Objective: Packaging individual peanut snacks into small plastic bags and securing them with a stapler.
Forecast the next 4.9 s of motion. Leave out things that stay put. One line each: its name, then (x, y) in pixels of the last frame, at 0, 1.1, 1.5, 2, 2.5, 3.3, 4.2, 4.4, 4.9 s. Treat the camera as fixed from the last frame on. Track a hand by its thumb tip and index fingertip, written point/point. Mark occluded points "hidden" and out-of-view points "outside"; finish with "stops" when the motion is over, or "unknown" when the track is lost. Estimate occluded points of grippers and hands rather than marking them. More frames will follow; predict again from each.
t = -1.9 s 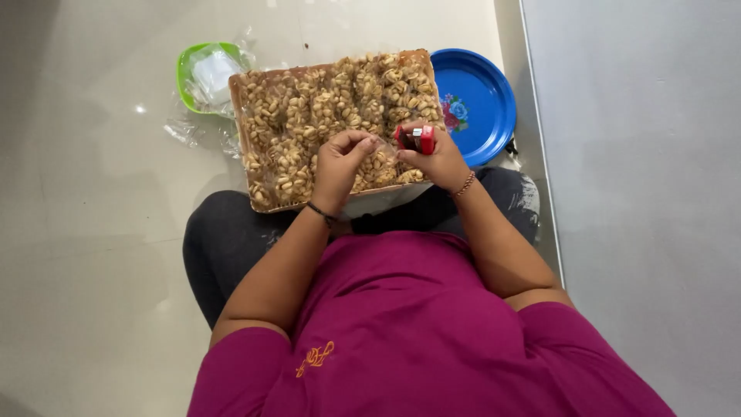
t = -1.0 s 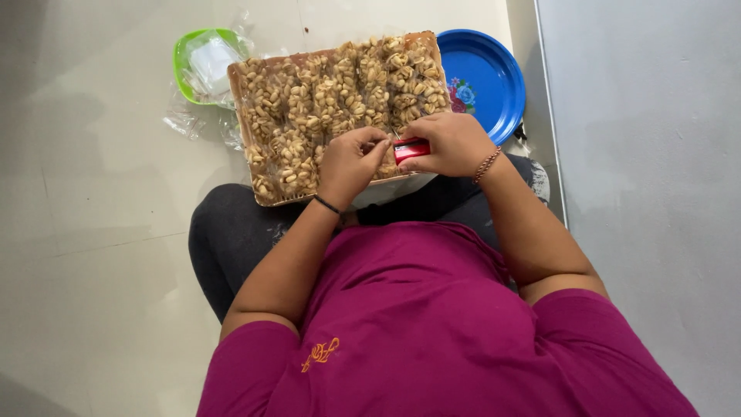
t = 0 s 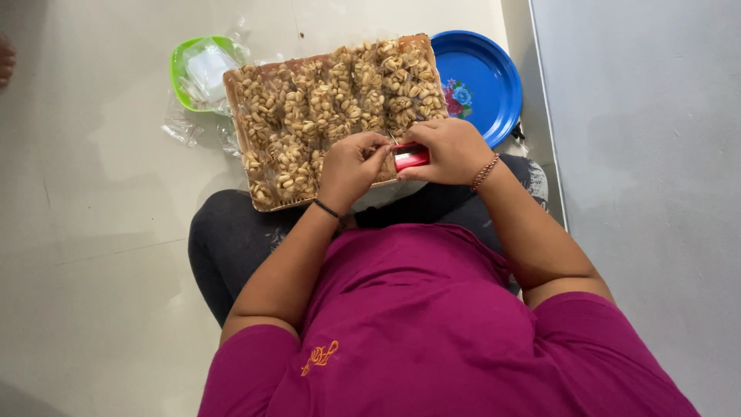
red stapler: (411, 156) (428, 147) (424, 151) (424, 155) (421, 161) (421, 166) (423, 169) (426, 166) (430, 165)
small clear bag of peanuts: (388, 163) (392, 161) (399, 164) (400, 166) (396, 171) (395, 173) (396, 174) (397, 173) (401, 181)
left hand: (389, 150)/(389, 145) (387, 147)/(391, 143) (395, 155)/(397, 151) (400, 158)/(400, 153) (396, 161)/(398, 154) (411, 194)/(400, 162) (415, 195)/(409, 168) (411, 199)/(411, 161) (398, 175)/(408, 156)
right hand: (404, 177)/(409, 144) (419, 169)/(415, 137) (415, 172)/(415, 143) (416, 175)/(417, 147) (411, 182)/(409, 153) (411, 184)/(412, 160) (413, 183)/(416, 163) (417, 184)/(421, 160) (422, 190)/(423, 158)

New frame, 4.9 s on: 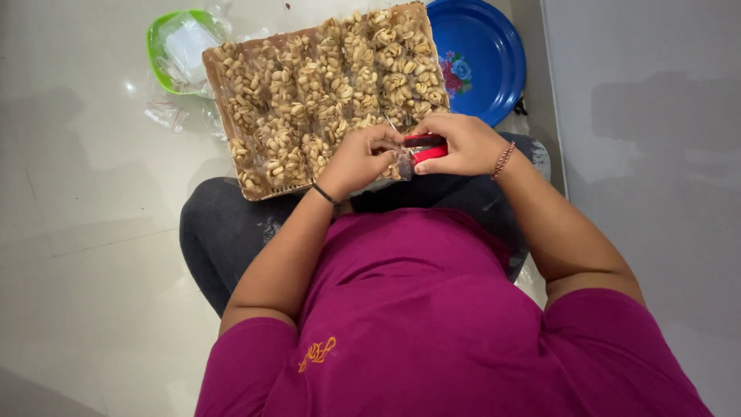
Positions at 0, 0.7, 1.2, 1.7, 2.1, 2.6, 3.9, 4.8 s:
red stapler: (427, 147) (428, 138) (426, 136) (423, 140) (435, 138) (421, 143) (412, 147) (417, 151)
small clear bag of peanuts: (397, 164) (392, 149) (392, 150) (387, 162) (397, 152) (392, 147) stops
left hand: (394, 158)/(403, 138) (385, 130)/(388, 127) (394, 145)/(389, 123) (395, 156)/(395, 147) (390, 151)/(390, 142) (386, 145)/(387, 137) (391, 162)/(396, 142) (397, 153)/(398, 142)
right hand: (419, 173)/(419, 139) (406, 154)/(414, 122) (410, 147)/(415, 122) (401, 151)/(407, 126) (418, 156)/(426, 122) (409, 174)/(414, 125) (405, 164)/(406, 137) (411, 170)/(419, 143)

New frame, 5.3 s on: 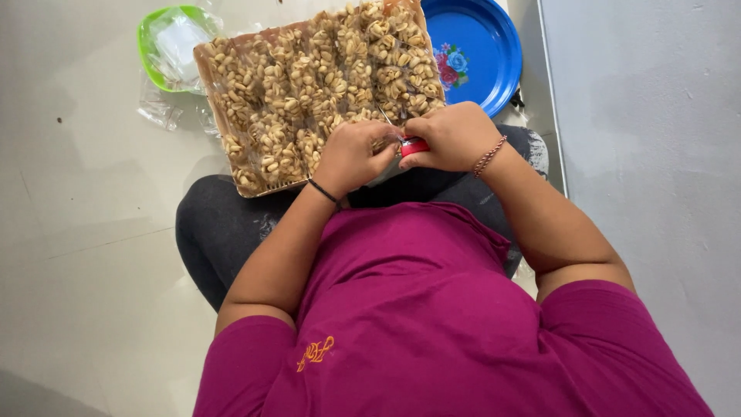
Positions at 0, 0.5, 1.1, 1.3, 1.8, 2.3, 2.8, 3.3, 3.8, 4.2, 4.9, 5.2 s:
red stapler: (413, 146) (415, 147) (415, 152) (414, 151) (411, 153) (405, 139) (412, 143) (398, 127) (387, 134) (402, 136) stops
small clear bag of peanuts: (387, 144) (388, 149) (391, 153) (390, 153) (388, 156) (380, 144) (382, 142) (364, 142) (362, 137) (373, 141) (382, 144) (396, 139)
left hand: (396, 151)/(397, 139) (394, 170)/(402, 139) (409, 179)/(402, 143) (408, 178)/(403, 144) (407, 177)/(401, 146) (403, 164)/(393, 131) (386, 142)/(386, 131) (369, 118)/(370, 111) (371, 112)/(373, 109) (377, 115)/(380, 116) (393, 120)/(395, 116) (387, 130)/(393, 118)
right hand: (408, 163)/(415, 137) (409, 164)/(415, 139) (411, 166)/(411, 141) (411, 166)/(411, 140) (410, 165)/(409, 144) (403, 153)/(407, 128) (400, 174)/(403, 119) (389, 144)/(404, 105) (381, 147)/(397, 114) (385, 122)/(388, 113) (456, 98)/(455, 100) (525, 125)/(517, 126)

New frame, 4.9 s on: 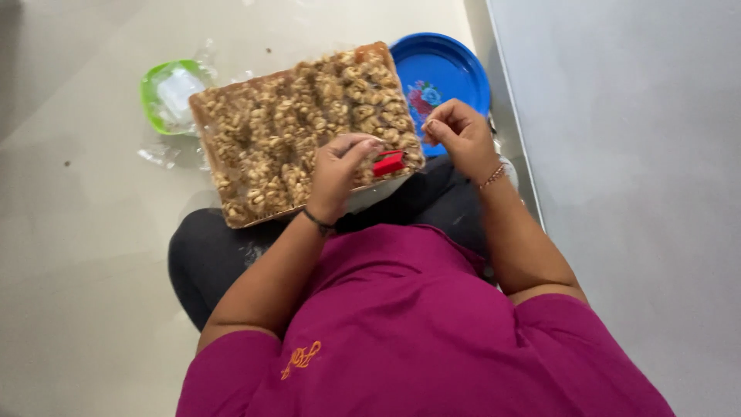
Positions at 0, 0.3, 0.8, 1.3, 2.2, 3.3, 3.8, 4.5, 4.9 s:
small clear bag of peanuts: (366, 166) (378, 160) (403, 149) (471, 91) hidden (462, 92) stops
small clear bag of peanuts: hidden hidden hidden hidden hidden (363, 122) (369, 140) (380, 157) (379, 153)
left hand: (374, 144)/(377, 140) (370, 153)/(375, 142) (391, 162)/(386, 134) (272, 167)/(270, 155) (282, 163)/(279, 151) (369, 131)/(365, 102) (367, 136)/(359, 110) (369, 143)/(357, 146) (363, 131)/(354, 140)
right hand: (432, 122)/(431, 124) (502, 144)/(495, 145) (421, 138)/(422, 134) (482, 81)/(485, 83) (423, 77)/(421, 75) (392, 85)/(385, 91) (379, 130)/(381, 128) (392, 148)/(396, 147) (388, 138)/(396, 140)

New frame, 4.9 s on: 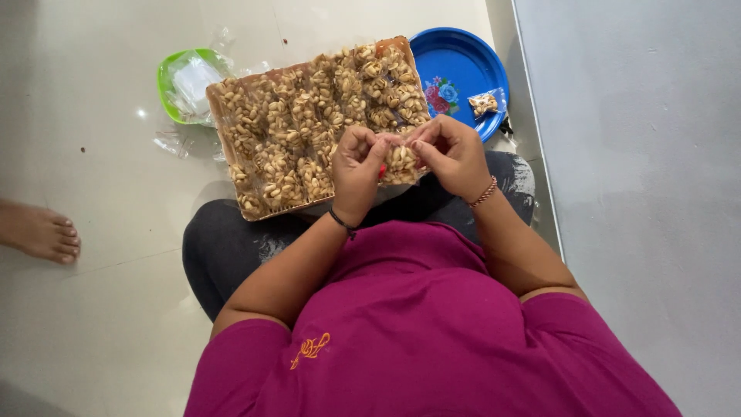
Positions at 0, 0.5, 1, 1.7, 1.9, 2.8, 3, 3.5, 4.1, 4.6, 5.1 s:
small clear bag of peanuts: (399, 161) (403, 154) (413, 156) (414, 166) (414, 168) (419, 178) (419, 181) (412, 170) (400, 161) (372, 142) (360, 147)
left hand: (385, 139)/(375, 148) (400, 134)/(399, 130) (409, 137)/(409, 131) (413, 142)/(414, 133) (416, 146)/(417, 135) (410, 156)/(415, 153) (409, 155)/(414, 153) (411, 150)/(407, 146) (407, 154)/(405, 141) (372, 117)/(372, 115) (359, 116)/(363, 122)
right hand: (410, 147)/(416, 149) (419, 141)/(423, 141) (420, 138)/(422, 131) (423, 144)/(424, 136) (426, 148)/(427, 136) (438, 161)/(438, 158) (438, 160)/(437, 162) (441, 162)/(430, 150) (415, 146)/(414, 150) (410, 112)/(407, 109) (371, 130)/(376, 132)

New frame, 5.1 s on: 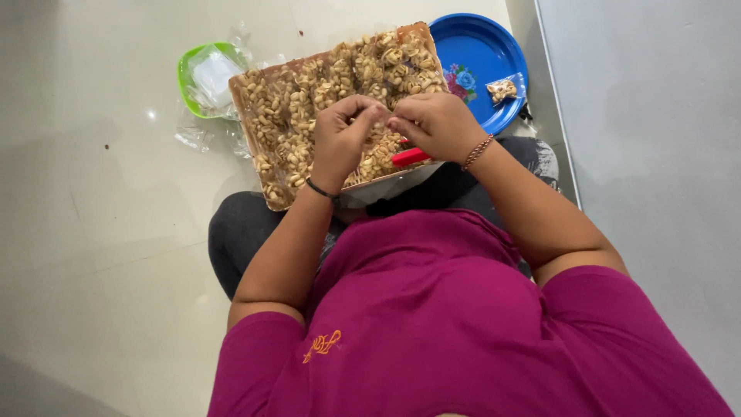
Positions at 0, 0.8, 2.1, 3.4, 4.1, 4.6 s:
red stapler: (410, 154) (410, 154) (434, 117) (435, 121) (449, 138) (443, 148)
left hand: (381, 109)/(385, 115) (388, 107)/(388, 109) (392, 114)/(395, 120) (401, 132)/(400, 128) (392, 125)/(395, 123) (404, 133)/(405, 131)
right hand: (392, 123)/(397, 125) (403, 122)/(410, 132) (403, 140)/(422, 94) (412, 139)/(414, 107) (430, 169)/(430, 129) (424, 177)/(420, 139)

